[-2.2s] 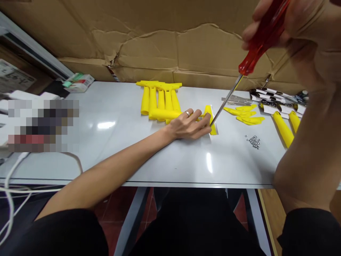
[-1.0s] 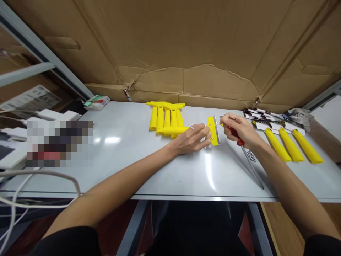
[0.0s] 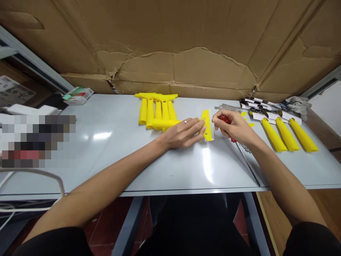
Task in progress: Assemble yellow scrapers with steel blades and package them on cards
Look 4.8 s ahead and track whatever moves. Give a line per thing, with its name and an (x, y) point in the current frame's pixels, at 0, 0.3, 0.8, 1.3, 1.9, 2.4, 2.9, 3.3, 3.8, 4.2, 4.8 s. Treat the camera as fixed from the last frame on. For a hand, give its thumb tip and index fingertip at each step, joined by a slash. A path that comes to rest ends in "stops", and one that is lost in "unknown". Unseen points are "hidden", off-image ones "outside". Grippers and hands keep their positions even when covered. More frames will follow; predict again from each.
red-handled screwdriver: (239, 148) (270, 133) (290, 153) (297, 151) (296, 150) (290, 148) (296, 150) (287, 148) (227, 133) (230, 132) (225, 134)
left hand: (200, 130)/(204, 130) (197, 129)/(203, 129) (197, 128)/(201, 129) (199, 129)/(199, 130) (200, 131)/(198, 133) (201, 132)/(199, 135) (200, 130)/(197, 134) (201, 132)/(197, 136) (205, 142)/(204, 141) (202, 134)/(200, 136) (201, 134)/(203, 136)
right hand: (212, 118)/(217, 121) (245, 106)/(249, 108) (245, 143)/(245, 140) (249, 143)/(246, 142) (248, 140)/(245, 139) (247, 134)/(244, 135) (255, 145)/(255, 141) (249, 137)/(249, 134) (213, 136)/(213, 136) (221, 135)/(221, 137) (217, 132)/(211, 130)

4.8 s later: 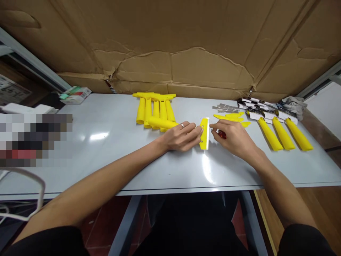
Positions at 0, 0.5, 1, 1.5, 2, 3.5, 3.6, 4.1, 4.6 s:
red-handled screwdriver: (222, 134) (234, 128) (228, 130) (222, 132) (267, 141) (268, 116) (253, 115) (240, 121) (237, 122)
yellow scraper with steel blade: (180, 128) (181, 130) (183, 132) (185, 132) (186, 132) (180, 144) stops
left hand: (198, 134)/(200, 135) (203, 139)/(200, 138) (205, 143)/(202, 142) (203, 148)/(206, 149) (202, 140)/(207, 144) (204, 134)/(197, 130) (205, 141)/(202, 135) (205, 145)/(205, 131) (206, 144)/(206, 135)
right hand: (213, 131)/(208, 129) (217, 128)/(214, 129) (212, 132)/(210, 134) (210, 135)/(209, 127) (249, 113)/(245, 106) (297, 104)/(304, 98) (279, 103)/(285, 97) (264, 106)/(270, 101) (260, 107)/(265, 103)

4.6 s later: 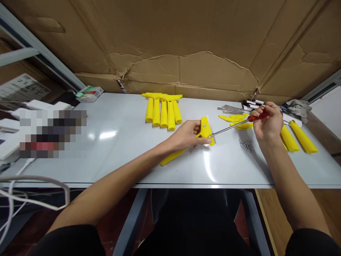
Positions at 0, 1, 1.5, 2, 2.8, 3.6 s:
red-handled screwdriver: (241, 122) (253, 111) (257, 104) (264, 89) (263, 89) hidden
yellow scraper with steel blade: (189, 142) (192, 123) (192, 141) (192, 142) (191, 140) (192, 139)
left hand: (212, 143)/(212, 134) (206, 130)/(203, 124) (207, 150)/(208, 151) (201, 155)/(211, 159) (202, 150)/(211, 154) (207, 147)/(211, 150)
right hand: (264, 108)/(270, 104) (277, 101)/(281, 96) unknown

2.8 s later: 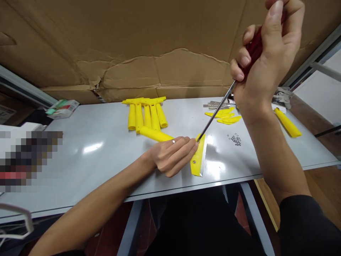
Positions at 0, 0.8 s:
left hand: (187, 152)/(197, 155) (194, 148)/(200, 150)

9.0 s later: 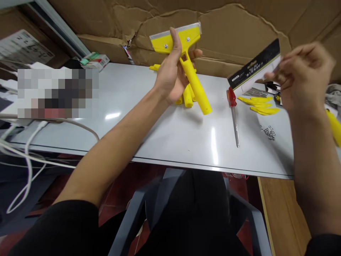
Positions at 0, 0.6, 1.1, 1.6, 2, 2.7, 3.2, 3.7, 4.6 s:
yellow scraper with steel blade: (188, 65) (191, 63) (191, 67) (186, 61) (180, 55) (205, 72) (222, 83) (240, 98) (228, 102)
black and white packaging card: (256, 69) (222, 102) (220, 102) (221, 100) (219, 94) (228, 89) (228, 95) (223, 94) (214, 91)
left hand: (196, 57)/(206, 52) (170, 28)/(182, 49) (175, 27)/(183, 51) (166, 22)/(176, 45) (152, 6)/(171, 28) (206, 46)/(207, 54) (234, 80)/(225, 81) (222, 90)/(225, 64) (217, 90)/(217, 81)
right hand: (275, 62)/(284, 58) (237, 97)/(242, 91) (236, 96)/(240, 98) (242, 92)/(237, 98) (238, 101)/(232, 94) (248, 94)/(238, 82) (230, 103)/(240, 73) unknown

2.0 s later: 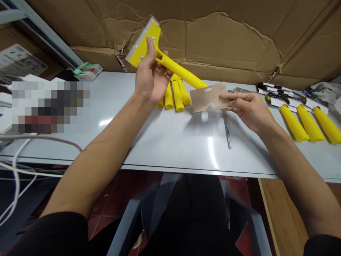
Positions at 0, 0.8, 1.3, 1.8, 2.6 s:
yellow scraper with steel blade: (168, 63) (191, 78) (208, 88) (227, 101) (218, 105)
black and white packaging card: (209, 98) (215, 93) (217, 99) (212, 97) (204, 95)
left hand: (136, 19)/(157, 38) (189, 53)/(192, 60) (217, 84)/(211, 85) (207, 95)/(210, 69) (205, 94)/(206, 85)
right hand: (227, 104)/(221, 98) (233, 97)/(225, 86) (218, 107)/(228, 77) unknown

